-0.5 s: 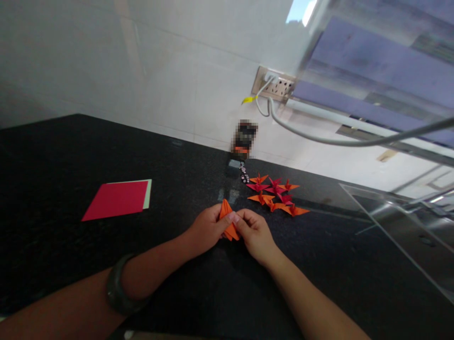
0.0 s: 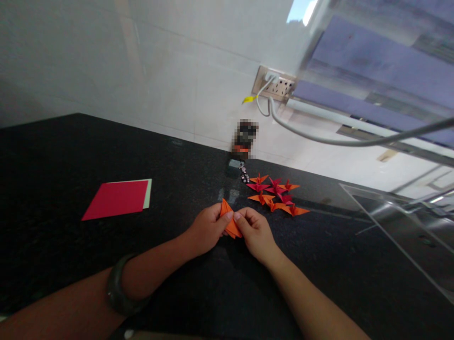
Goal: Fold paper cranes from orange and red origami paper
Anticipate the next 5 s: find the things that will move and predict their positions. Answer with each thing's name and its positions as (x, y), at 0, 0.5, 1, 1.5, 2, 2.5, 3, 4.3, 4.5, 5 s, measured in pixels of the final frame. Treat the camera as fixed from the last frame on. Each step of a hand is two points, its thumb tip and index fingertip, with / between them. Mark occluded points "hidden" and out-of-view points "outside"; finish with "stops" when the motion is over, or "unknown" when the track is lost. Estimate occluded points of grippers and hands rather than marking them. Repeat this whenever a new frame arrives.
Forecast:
right hand: (235, 214)/(236, 224) (234, 215)/(236, 223) (233, 216)/(232, 223) (233, 216)/(234, 223) (232, 217)/(233, 224) (232, 217)/(232, 223) (231, 217)/(229, 223) (230, 222)/(232, 231) stops

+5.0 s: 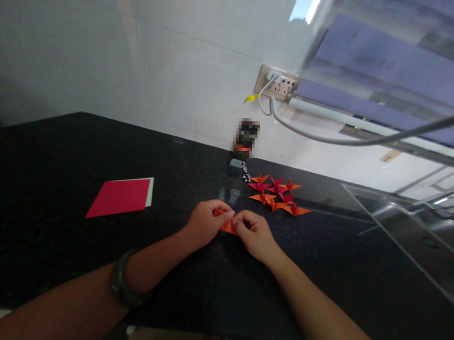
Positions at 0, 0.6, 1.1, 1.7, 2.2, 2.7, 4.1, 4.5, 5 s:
partly folded orange paper crane: (227, 223) (231, 223) (233, 220) (233, 213) (232, 217) (232, 217) (233, 220) (235, 214) (235, 215)
right hand: (233, 222)/(235, 229) (239, 214)/(235, 219) (236, 215)/(235, 210) (231, 218)/(233, 217) (236, 213)/(236, 214) (237, 211)/(239, 218) (234, 212)/(233, 215) (240, 207)/(241, 213) (240, 208)/(241, 213)

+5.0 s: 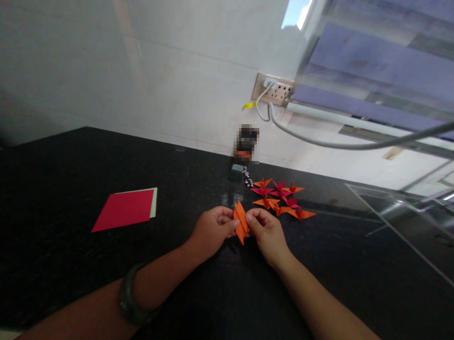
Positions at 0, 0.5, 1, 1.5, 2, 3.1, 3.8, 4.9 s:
partly folded orange paper crane: (240, 222) (238, 220) (239, 228) (240, 230) (238, 231) (237, 230) (233, 226) (232, 227)
left hand: (240, 222)/(237, 219) (238, 223)/(237, 223) (239, 228)/(242, 231) (238, 230)/(242, 232) (242, 227)/(244, 231) (240, 225)/(240, 230) (237, 221)/(237, 224) (238, 222)/(235, 229)
right hand: (246, 215)/(246, 220) (242, 220)/(246, 219) (244, 223)/(243, 224) (247, 222)/(245, 226) (241, 220)/(243, 224) (242, 216)/(243, 222) (237, 223)/(241, 225) (240, 224)/(240, 228)

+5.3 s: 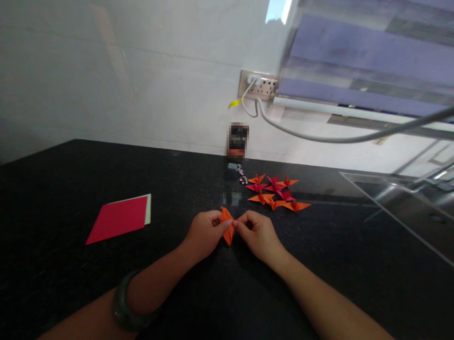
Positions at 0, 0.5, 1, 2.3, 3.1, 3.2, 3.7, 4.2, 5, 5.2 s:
right hand: (236, 221)/(239, 229) (231, 223)/(237, 226) (236, 225)/(239, 230) (229, 223)/(233, 232) (232, 226)/(236, 236) (232, 225)/(235, 235) (236, 218)/(238, 228) (235, 219)/(238, 220) (233, 220)/(233, 220) (235, 220)/(233, 223)

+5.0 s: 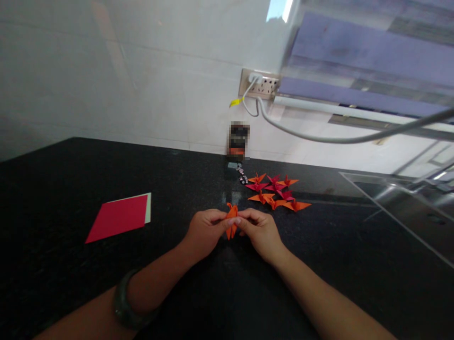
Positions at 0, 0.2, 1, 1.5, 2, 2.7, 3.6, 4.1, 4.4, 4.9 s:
partly folded orange paper crane: (232, 221) (232, 221) (227, 227) (226, 228) (234, 216) (236, 217) (236, 216) (233, 215) (233, 216) (234, 220)
right hand: (234, 219)/(233, 219) (235, 220)/(233, 222) (231, 223)/(235, 232) (231, 229)/(235, 237) (238, 216)/(238, 219) (237, 216)/(241, 214) (240, 217)/(240, 223) (239, 220)/(235, 225) stops

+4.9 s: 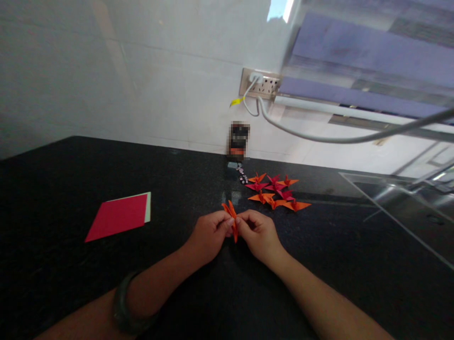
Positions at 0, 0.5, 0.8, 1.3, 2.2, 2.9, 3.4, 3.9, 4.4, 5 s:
left hand: (232, 220)/(235, 229) (233, 220)/(234, 227) (232, 220)/(232, 225) (234, 223)/(239, 225) (233, 218)/(234, 218) (236, 218)/(231, 220) (233, 220)/(230, 221) (235, 220)/(228, 222) (237, 218)/(231, 221) (232, 214)/(233, 217)

